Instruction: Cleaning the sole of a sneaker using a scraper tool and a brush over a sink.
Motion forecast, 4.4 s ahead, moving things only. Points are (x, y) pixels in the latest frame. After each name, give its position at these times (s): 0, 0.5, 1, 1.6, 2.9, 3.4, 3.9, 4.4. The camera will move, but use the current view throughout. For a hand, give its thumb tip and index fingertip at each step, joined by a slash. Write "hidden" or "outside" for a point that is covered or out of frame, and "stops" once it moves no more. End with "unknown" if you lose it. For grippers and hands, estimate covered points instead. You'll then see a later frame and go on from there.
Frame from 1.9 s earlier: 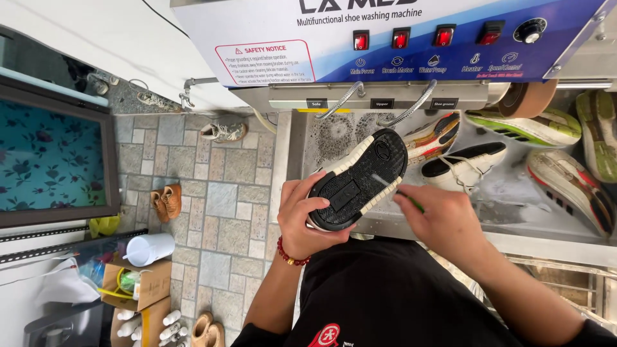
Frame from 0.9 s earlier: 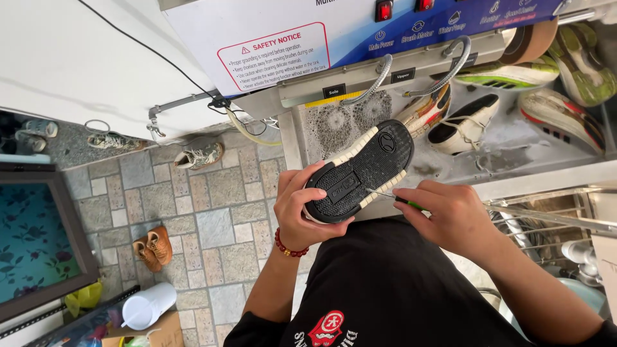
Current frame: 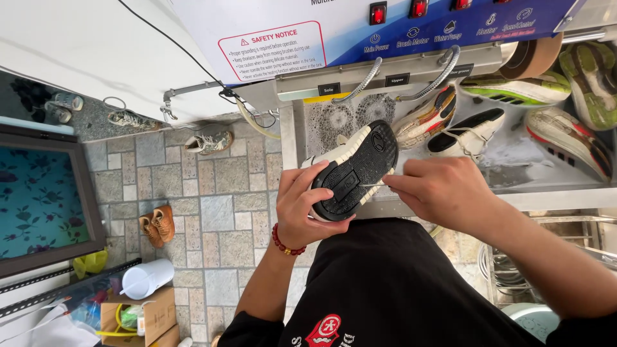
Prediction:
white sneaker with black sole: (353, 171) (352, 171) (348, 171) (352, 166) (326, 179) (372, 161) (403, 160) (383, 148)
green-handled metal scraper tool: (386, 183) (386, 178) (382, 175) hidden (412, 182) (440, 144) (454, 143) (423, 160)
left hand: (351, 209)/(328, 192) (352, 206)/(328, 193) (349, 204)/(324, 193) (356, 203)/(335, 193) (327, 214)/(304, 200) (367, 199)/(345, 178) (385, 200)/(374, 150) (372, 181)/(361, 146)
right hand: (397, 190)/(389, 182) (393, 182)/(388, 175) (389, 181)/(382, 172) (398, 172)/(393, 172) (417, 183)/(415, 182) (437, 146)/(433, 156) (461, 129)/(449, 133) (420, 170)/(419, 154)

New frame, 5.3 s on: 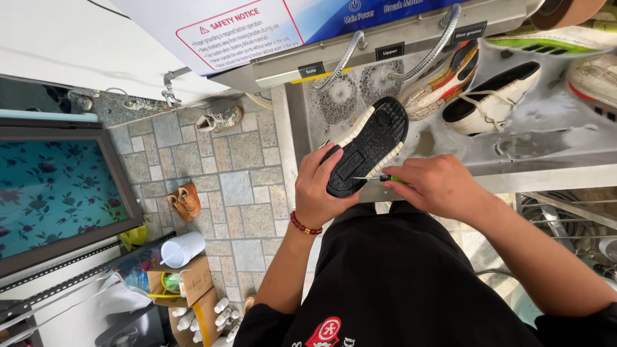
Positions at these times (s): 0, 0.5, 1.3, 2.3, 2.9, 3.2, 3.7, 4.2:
white sneaker with black sole: (365, 147) (371, 145) (376, 151) (379, 161) (389, 163) stops
green-handled metal scraper tool: (383, 178) (381, 183) (394, 183) (393, 182) (402, 181) (403, 181) (396, 177) (401, 180)
left hand: (362, 183)/(341, 150) (360, 183)/(338, 148) (367, 187)/(340, 145) (363, 195)/(358, 157) (371, 202)/(373, 161) (371, 199)/(381, 158) (377, 190)/(367, 141) (376, 197)/(375, 155)
right hand: (389, 188)/(386, 172) (384, 194)/(388, 182) (394, 193)/(397, 181) (400, 192)/(397, 178) (404, 192)/(397, 176) (409, 189)/(402, 176) (395, 186)/(392, 173) (404, 186)/(401, 173)

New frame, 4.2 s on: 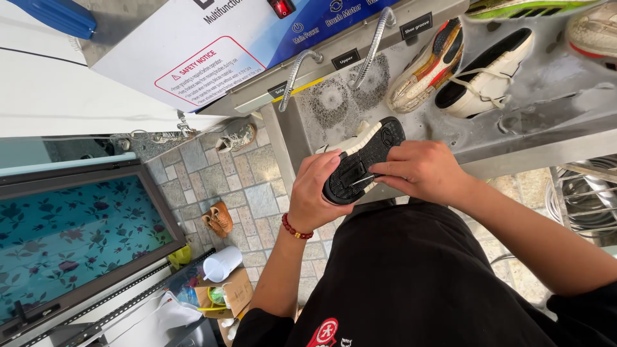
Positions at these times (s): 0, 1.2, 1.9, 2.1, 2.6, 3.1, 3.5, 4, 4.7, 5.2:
white sneaker with black sole: (362, 160) (364, 156) (342, 150) (343, 160) (351, 166) (333, 175) (330, 178) (332, 183) (333, 186) (340, 179)
green-handled metal scraper tool: (376, 176) (370, 188) (366, 166) (365, 161) (365, 198) (336, 210) (339, 208) (343, 206) (334, 217) (333, 206)
left hand: (356, 197)/(339, 158) (353, 195)/(335, 162) (342, 183)/(332, 154) (338, 193)/(318, 168) (343, 207)/(314, 192) (326, 210)/(305, 195) (321, 216)/(318, 199) (321, 207)/(307, 187) (325, 213)/(305, 191) (329, 205)/(304, 177)
right hand: (381, 182)/(374, 170) (374, 199)/(372, 183) (365, 171)/(373, 172) (366, 169)/(370, 161) (365, 207)/(366, 195) (340, 217)/(340, 206) (340, 222)/(349, 218) (350, 215)/(344, 201) (338, 228)/(334, 213) (340, 221)/(333, 201)

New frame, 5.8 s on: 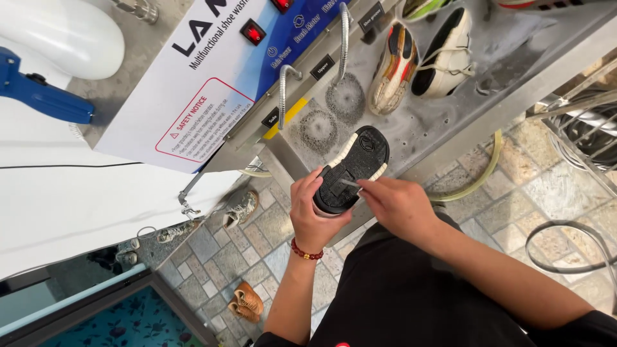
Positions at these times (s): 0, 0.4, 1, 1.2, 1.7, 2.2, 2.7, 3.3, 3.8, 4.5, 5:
white sneaker with black sole: (351, 170) (361, 173) (363, 160) (345, 161) (337, 162) (319, 161) (316, 160) (319, 157) (316, 157) (310, 169) (307, 174)
green-handled metal scraper tool: (362, 187) (418, 142) (414, 104) (403, 159) (369, 188) (349, 183) (348, 181) (347, 179) (348, 171) (335, 197) (341, 184)
left hand: (350, 203)/(321, 179) (358, 212)/(325, 191) (360, 203)/(335, 178) (350, 199)/(329, 180) (343, 198)/(327, 183) (327, 194)/(314, 184) (324, 189)/(313, 181) (330, 185)/(317, 180) (324, 186)/(314, 180) (314, 206)/(295, 200) (311, 210)/(291, 205)
right hand: (364, 195)/(360, 184) (418, 127)/(410, 131) (415, 106)/(411, 110) (390, 162)/(391, 156) (368, 194)/(373, 190) (355, 188)/(361, 186) (363, 170)/(368, 170) (348, 184)/(350, 181) (365, 178)/(360, 174) (343, 203)/(335, 196) (347, 193)/(342, 184)

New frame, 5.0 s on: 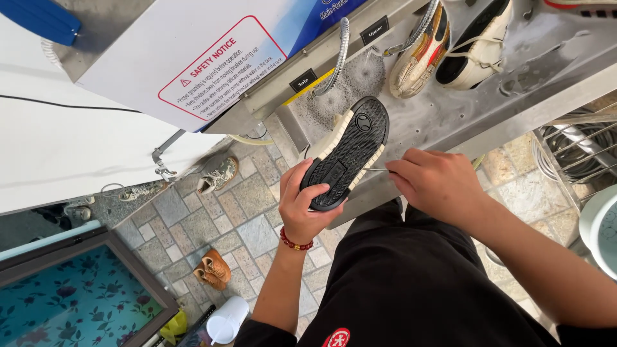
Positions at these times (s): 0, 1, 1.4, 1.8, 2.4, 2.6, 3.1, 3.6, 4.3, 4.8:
white sneaker with black sole: (344, 154) (373, 129) (374, 122) (373, 122) (367, 118) (367, 118) (367, 123) (386, 122) (395, 126) (399, 128)
green-handled metal scraper tool: (388, 170) (402, 158) (407, 148) (409, 147) (399, 142) (398, 141) (432, 108) (430, 132) (428, 125) (438, 141)
left hand: (342, 194)/(325, 188) (382, 170)/(365, 157) (386, 161)/(369, 151) (386, 160)/(371, 152) (380, 154)/(368, 146) (380, 153)/(368, 145) (379, 160)/(361, 153) (396, 170)/(379, 163) (409, 166)/(396, 163) (408, 169)/(393, 165)
right hand: (393, 180)/(390, 170) (409, 167)/(406, 159) (414, 154)/(407, 147) (413, 151)/(412, 147) (405, 149)/(419, 140) (404, 149)/(418, 141) (427, 114)/(431, 111) (433, 138)/(429, 134) (425, 136)/(433, 135) (440, 145)/(437, 140)

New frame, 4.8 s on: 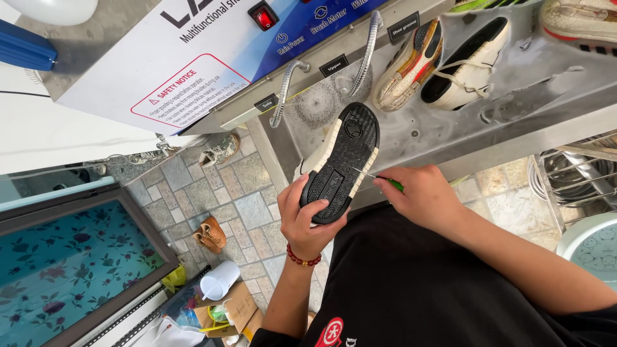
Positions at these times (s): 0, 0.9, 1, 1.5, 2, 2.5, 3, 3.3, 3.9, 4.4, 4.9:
white sneaker with black sole: (338, 164) (345, 168) (347, 168) (349, 172) (369, 150) (372, 144) (366, 147) (358, 152) (366, 158) (385, 138) (381, 132)
green-handled metal scraper tool: (379, 178) (384, 164) (388, 165) (412, 132) (436, 120) (385, 169) (438, 140) (415, 153) (431, 142) (443, 134) (438, 107)
left hand: (345, 202)/(323, 200) (351, 207)/(330, 206) (352, 207)/(330, 206) (344, 218)/(316, 207) (351, 196)/(327, 156) (351, 189)/(331, 147) (343, 183)/(325, 145) (335, 139)/(316, 129) (328, 137)/(329, 155) (365, 163)/(343, 126) (359, 169)/(341, 128)
right hand: (379, 183)/(379, 177) (381, 175)/(387, 172) (386, 169)/(391, 166) (414, 114)/(399, 122) (442, 108)/(433, 113) (379, 177)/(384, 166) (418, 121)/(428, 131) (406, 117)/(408, 124) (406, 137)/(406, 151) (435, 113)/(435, 120) (423, 99)/(430, 110)

